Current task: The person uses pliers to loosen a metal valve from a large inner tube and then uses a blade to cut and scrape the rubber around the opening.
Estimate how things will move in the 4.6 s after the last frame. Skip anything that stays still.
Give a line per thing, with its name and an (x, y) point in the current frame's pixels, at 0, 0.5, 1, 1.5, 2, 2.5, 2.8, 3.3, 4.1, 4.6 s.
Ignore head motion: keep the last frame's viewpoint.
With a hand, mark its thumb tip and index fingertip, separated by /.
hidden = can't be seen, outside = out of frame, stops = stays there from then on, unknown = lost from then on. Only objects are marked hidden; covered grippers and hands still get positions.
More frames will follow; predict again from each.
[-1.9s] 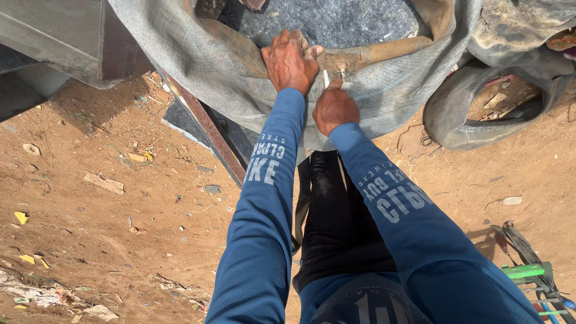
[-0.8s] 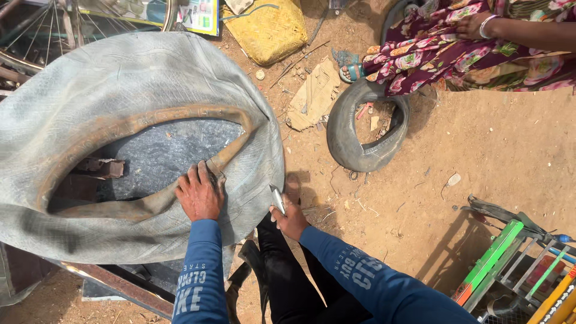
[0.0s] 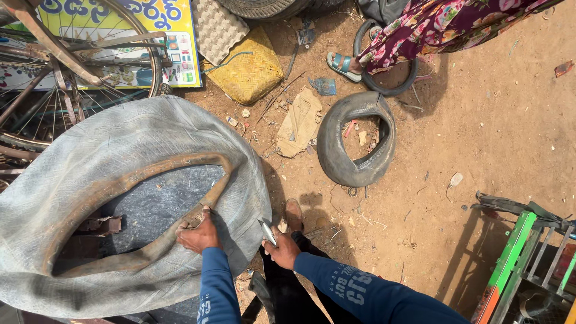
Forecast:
large grey inner tube: (135, 198) (140, 205) (166, 240) (167, 233) (177, 231) (173, 237) (175, 234) (186, 219) (195, 215) (211, 202)
silver utility knife: (268, 232) (259, 231) (208, 189) (212, 184) (215, 179) (204, 181) (226, 190) (208, 214) (209, 204) (217, 199)
rubber patch with metal valve: hidden hidden (206, 208) (198, 208) (199, 204) (203, 209) (207, 200) (199, 196) stops
left hand: (207, 209)/(188, 225) (208, 214)/(201, 219) (208, 203)/(208, 207) (213, 196)/(200, 198) (211, 194)/(202, 203) (215, 201)/(205, 210) (208, 203)/(197, 204) (194, 223)/(183, 221) (194, 216)/(187, 226) (200, 208)/(188, 215)
right hand: (263, 244)/(266, 239) (254, 240)/(259, 230) (211, 194)/(213, 189) (215, 184)/(217, 183) (212, 177)/(215, 181) (202, 183)/(210, 185) (226, 194)/(234, 193) (220, 211)/(219, 204) (221, 201)/(222, 193) (232, 193)/(228, 186)

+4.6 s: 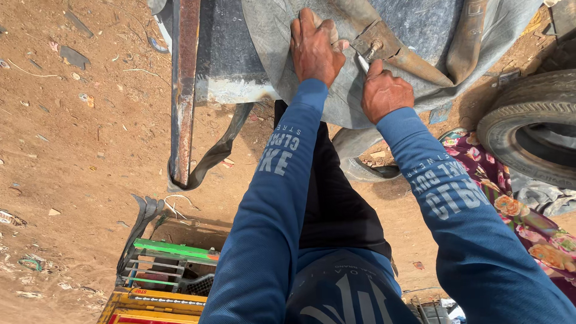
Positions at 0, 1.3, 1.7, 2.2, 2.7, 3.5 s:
large grey inner tube: (360, 59) (351, 74) (357, 71) (351, 65) (351, 68) (365, 62)
silver utility knife: (364, 64) (359, 58) (387, 83) (449, 24) stops
left hand: (346, 43)/(331, 25) (345, 40)/(328, 25) (344, 40)/(328, 21) (335, 46)/(330, 33) (336, 43)/(335, 33) (334, 38)/(328, 33)
right hand: (372, 81)/(379, 72) (357, 69)/(372, 69) (374, 88)/(392, 85) (363, 59)/(362, 31) (366, 62)/(379, 51) (389, 34)/(406, 23)

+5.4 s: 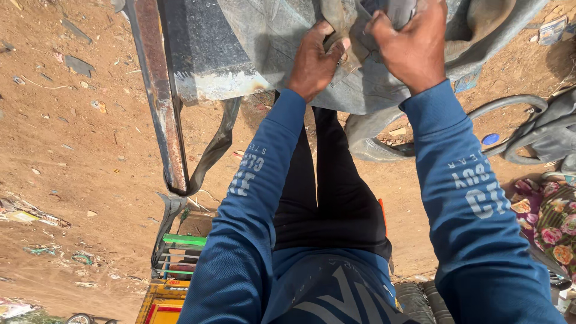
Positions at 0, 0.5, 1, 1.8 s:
large grey inner tube: (369, 63) (349, 68) (352, 69) (346, 76)
silver utility knife: (401, 13) hidden hidden (342, 27)
rubber patch with metal valve: (347, 45) (338, 33) (322, 35) (322, 35)
left hand: (344, 41)/(342, 32) (336, 25)/(318, 14) (330, 35)/(314, 31) (325, 35)/(308, 37)

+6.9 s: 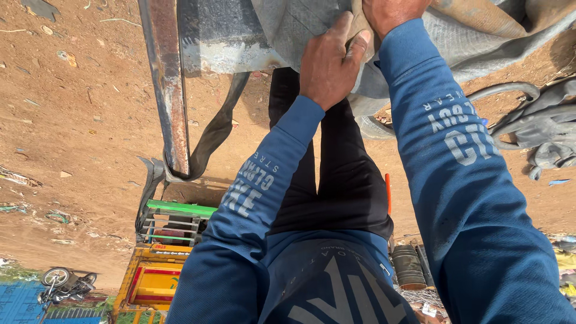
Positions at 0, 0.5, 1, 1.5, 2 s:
large grey inner tube: (369, 50) (371, 34) (374, 16) (374, 16) (398, 30)
rubber patch with metal valve: (360, 31) (275, 125) outside outside outside
left hand: (365, 33)/(348, 12) (272, 129)/(266, 103) unknown

